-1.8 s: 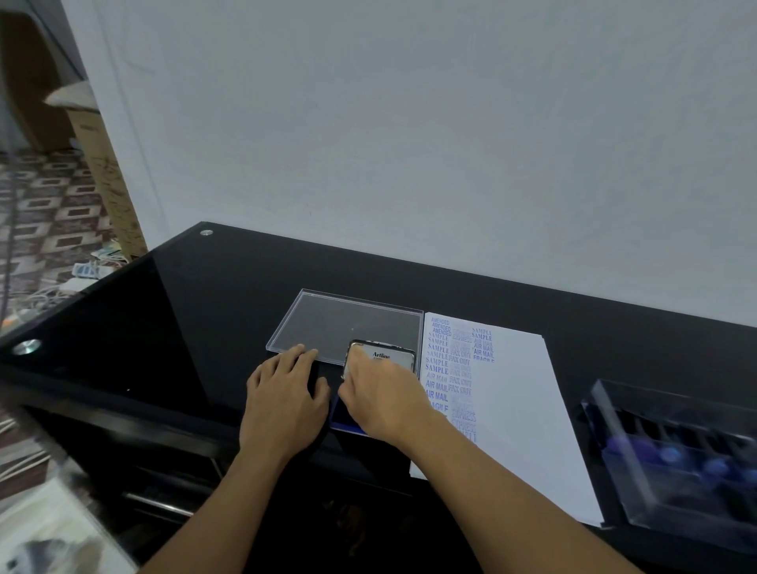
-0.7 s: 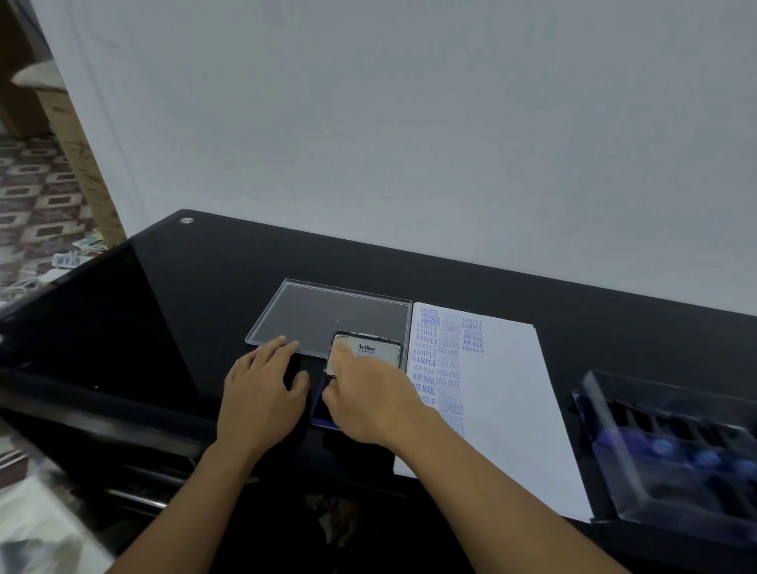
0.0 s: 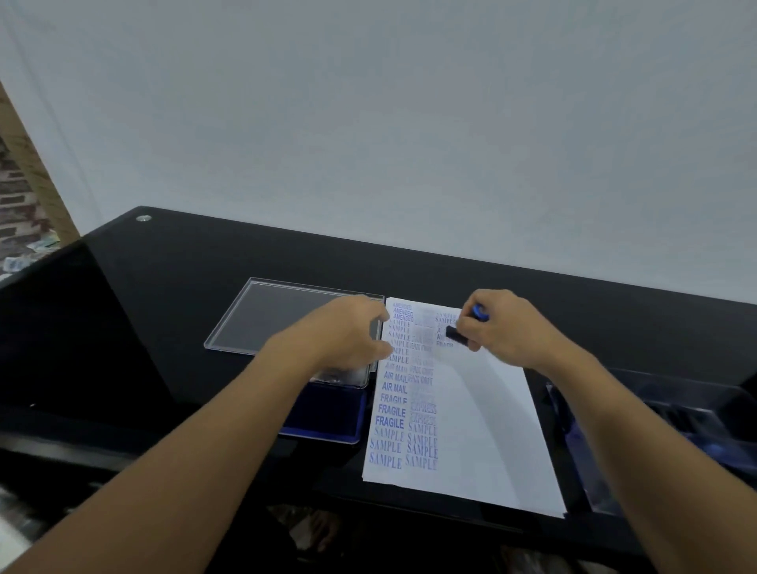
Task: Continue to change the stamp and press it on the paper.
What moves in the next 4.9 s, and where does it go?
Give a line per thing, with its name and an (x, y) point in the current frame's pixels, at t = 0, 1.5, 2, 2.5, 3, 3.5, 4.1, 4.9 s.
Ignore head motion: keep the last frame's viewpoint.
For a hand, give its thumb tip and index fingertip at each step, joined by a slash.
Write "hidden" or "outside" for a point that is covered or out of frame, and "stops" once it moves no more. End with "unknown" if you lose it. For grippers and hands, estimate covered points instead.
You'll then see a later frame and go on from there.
rubber stamp with blue handle and black base: (465, 329) (450, 340) (443, 346) stops
left hand: (392, 344)/(390, 313) (418, 372)/(414, 328) stops
right hand: (463, 321)/(465, 327) (448, 323)/(455, 334) (442, 331)/(454, 338) (440, 333)/(449, 337) stops

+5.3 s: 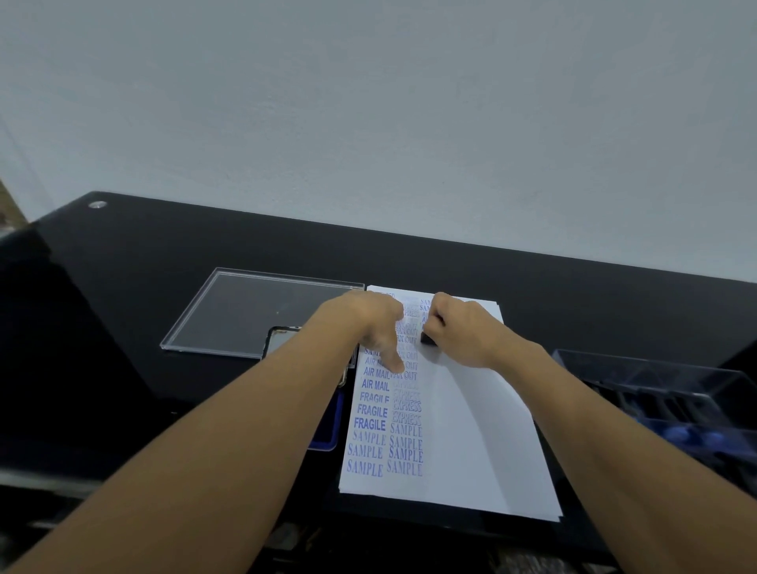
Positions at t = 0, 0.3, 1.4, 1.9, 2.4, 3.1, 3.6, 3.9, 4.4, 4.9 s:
rubber stamp with blue handle and black base: (428, 336) (451, 308) (473, 282) (428, 283) (322, 353) (279, 377) (264, 383) hidden hidden hidden
left hand: (400, 370)/(396, 316) (400, 367)/(396, 316) (375, 293)/(369, 276) (317, 304)/(313, 281) (235, 362)/(229, 335) (221, 383)/(207, 342) stops
right hand: (427, 323)/(438, 326) (452, 292)/(454, 303) (469, 272)/(465, 281) (428, 262)/(432, 276) (314, 330)/(333, 342) (267, 372)/(283, 375) (261, 360)/(277, 372) (256, 366)/(270, 373) (247, 380)/(259, 378) (251, 381)/(261, 377)

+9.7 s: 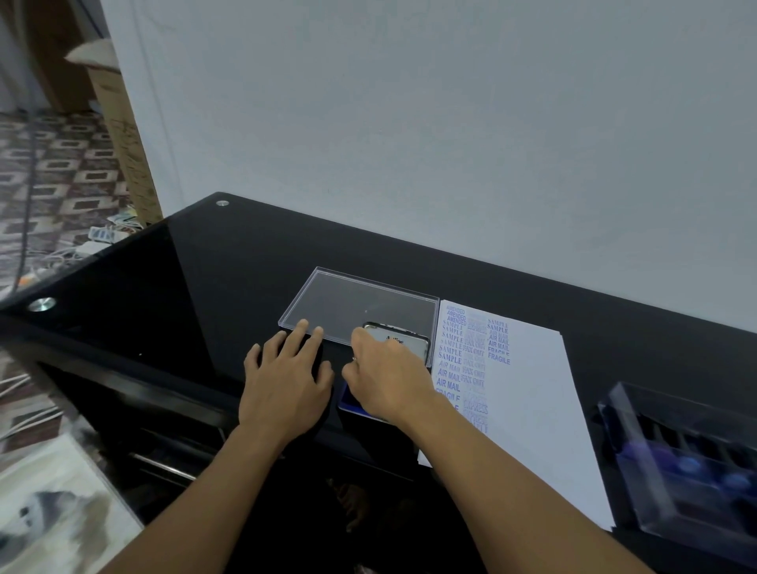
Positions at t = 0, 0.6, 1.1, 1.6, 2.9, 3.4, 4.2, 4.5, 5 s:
rubber stamp with blue handle and black base: hidden hidden hidden hidden hidden hidden (525, 342) (516, 350) (507, 352)
left hand: (324, 360)/(317, 325) (325, 359)/(317, 325) (324, 359)/(317, 325) (325, 359)/(317, 324) (327, 353)/(318, 317) (335, 331)/(329, 299) (477, 349)/(477, 309) (476, 370)/(477, 318) (471, 379)/(472, 327)
right hand: (354, 358)/(363, 357) (354, 357)/(364, 357) (355, 359)/(363, 357) (354, 357)/(363, 355) (352, 355)/(361, 355) (352, 352)/(365, 352) (529, 337)/(531, 339) (511, 339)/(516, 347) (502, 342)/(506, 350)

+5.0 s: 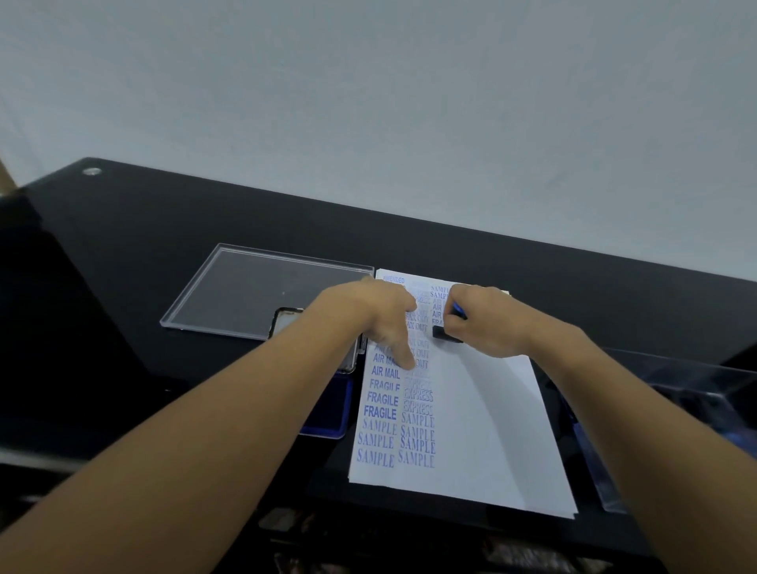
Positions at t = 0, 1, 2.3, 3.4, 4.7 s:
rubber stamp with blue handle and black base: (450, 327) (436, 335) (435, 334) (434, 335) hidden

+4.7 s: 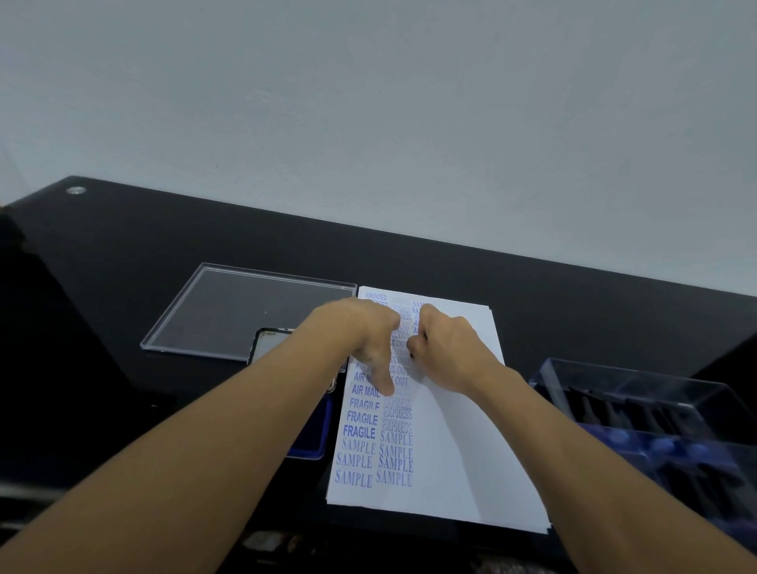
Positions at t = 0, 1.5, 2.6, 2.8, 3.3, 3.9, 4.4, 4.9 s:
rubber stamp with blue handle and black base: hidden hidden (474, 321) (485, 330) (671, 368) (710, 427) (737, 425) (726, 422)
left hand: (387, 393)/(390, 329) (391, 390)/(385, 337) (387, 306)/(387, 293) (421, 317)/(413, 302) (572, 367)/(557, 341) (632, 415)/(617, 395) (646, 423)/(633, 394) (638, 419)/(627, 392)
right hand: (416, 336)/(423, 334) (417, 336)/(423, 335) (489, 295)/(482, 311) (495, 312)/(486, 324) (676, 361)/(689, 366) (724, 419)/(736, 427) (751, 422)/outside (743, 428)/(740, 435)

